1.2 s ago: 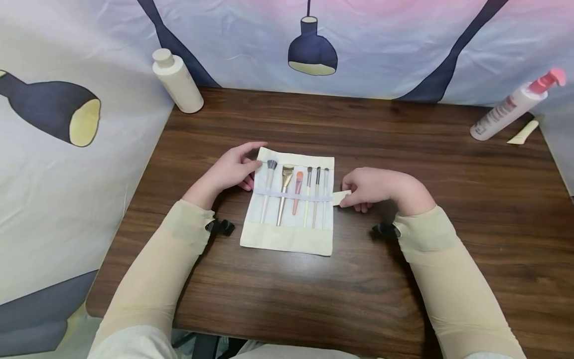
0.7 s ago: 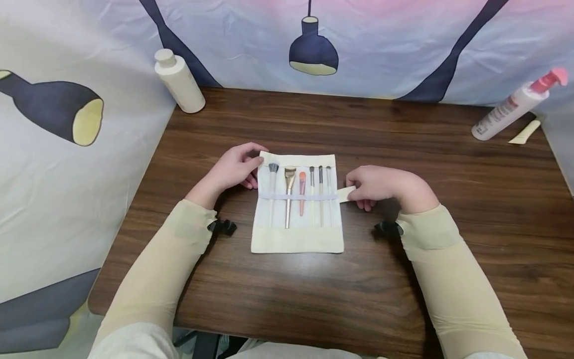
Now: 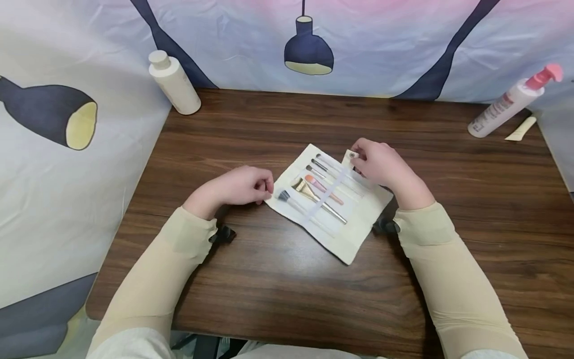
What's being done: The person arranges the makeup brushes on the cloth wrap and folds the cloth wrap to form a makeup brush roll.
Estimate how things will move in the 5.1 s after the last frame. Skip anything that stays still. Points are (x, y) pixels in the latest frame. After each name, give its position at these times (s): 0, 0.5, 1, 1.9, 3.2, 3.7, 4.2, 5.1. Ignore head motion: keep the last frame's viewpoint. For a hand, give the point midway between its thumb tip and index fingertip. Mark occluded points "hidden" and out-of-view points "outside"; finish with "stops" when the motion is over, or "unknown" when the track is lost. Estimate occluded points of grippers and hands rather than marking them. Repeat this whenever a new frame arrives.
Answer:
cream cloth wrap with makeup brushes: (330, 200) (333, 196) (332, 196) (331, 187) (329, 187) (330, 189) (331, 188) (334, 176)
left hand: (263, 195) (273, 227) (276, 229) (278, 191) (310, 217) (307, 212) (293, 196) (294, 161)
right hand: (346, 156) (347, 178) (367, 235) (374, 198) (352, 199) (358, 209) (360, 200) (362, 171)

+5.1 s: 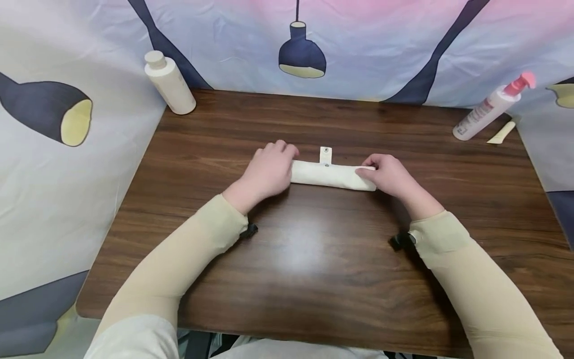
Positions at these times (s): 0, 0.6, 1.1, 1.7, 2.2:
right hand: (354, 171) (337, 173) (322, 153) (319, 163) (319, 162)

